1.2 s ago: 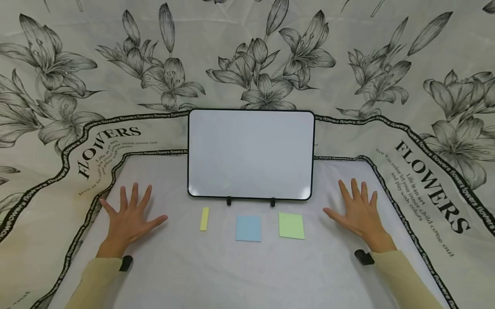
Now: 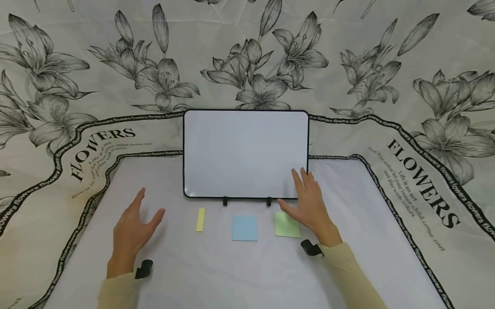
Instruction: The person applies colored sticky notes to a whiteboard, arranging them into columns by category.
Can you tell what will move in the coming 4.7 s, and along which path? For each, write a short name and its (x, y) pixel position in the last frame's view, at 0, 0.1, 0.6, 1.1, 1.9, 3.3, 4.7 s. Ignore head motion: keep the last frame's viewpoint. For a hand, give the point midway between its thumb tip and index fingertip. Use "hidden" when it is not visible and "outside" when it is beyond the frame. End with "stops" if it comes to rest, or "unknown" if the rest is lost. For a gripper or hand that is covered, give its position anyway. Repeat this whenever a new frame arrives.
left hand: (161, 198) (162, 199) (167, 204) (169, 215) (183, 223) (197, 229) (207, 236)
right hand: (293, 186) (288, 184) (256, 188) (229, 200) (208, 222) (208, 223) (211, 212)

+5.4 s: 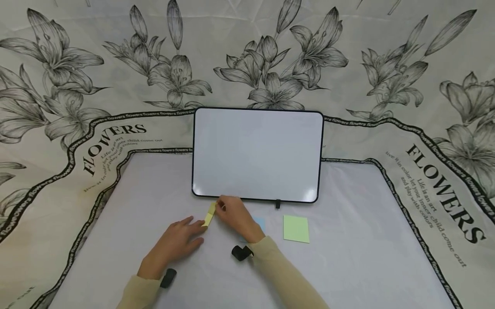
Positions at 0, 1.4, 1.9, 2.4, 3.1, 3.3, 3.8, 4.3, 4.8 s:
narrow yellow sticky note: (212, 208) (218, 182) (216, 157) (218, 138) (218, 125) stops
right hand: (225, 205) (228, 181) (228, 156) (229, 138) (230, 127) (229, 125) (228, 126) stops

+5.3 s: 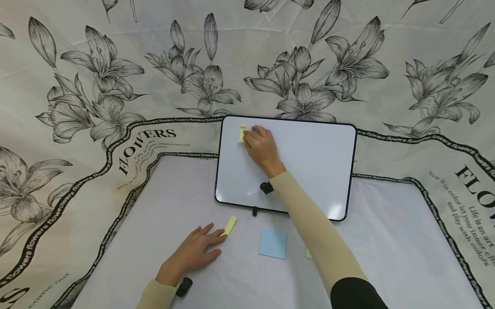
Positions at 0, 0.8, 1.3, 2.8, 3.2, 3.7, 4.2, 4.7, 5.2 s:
left hand: (231, 243) (230, 236) (220, 187) (249, 137) (249, 144) (248, 146) stops
right hand: (252, 137) (253, 146) (253, 151) (252, 156) stops

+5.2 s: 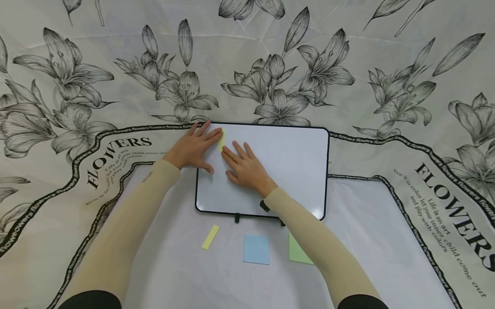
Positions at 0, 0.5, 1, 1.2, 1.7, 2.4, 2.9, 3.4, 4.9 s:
left hand: (226, 153) (225, 159) (223, 177) (219, 182) (206, 206) (199, 234) (194, 244) (195, 244) (201, 252)
right hand: (232, 161) (234, 163) (236, 174) (234, 183) (228, 210) (217, 238) stops

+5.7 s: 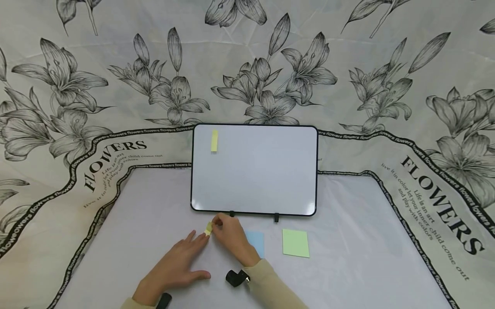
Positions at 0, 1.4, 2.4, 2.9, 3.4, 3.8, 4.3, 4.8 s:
narrow yellow sticky note: (210, 227) (213, 224) (219, 180) (215, 164) (212, 154) (213, 154) (212, 156) (212, 161)
right hand: (221, 223) (225, 218) (232, 177) (227, 161) (224, 153) (224, 153) (222, 157) (223, 164)

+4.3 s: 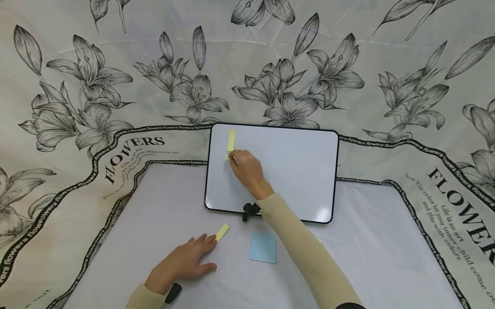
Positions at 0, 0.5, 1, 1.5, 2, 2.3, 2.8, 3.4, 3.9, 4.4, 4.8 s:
right hand: (239, 158) (239, 165) (240, 156) (240, 155) (239, 163) (237, 167) (239, 174) (238, 179) stops

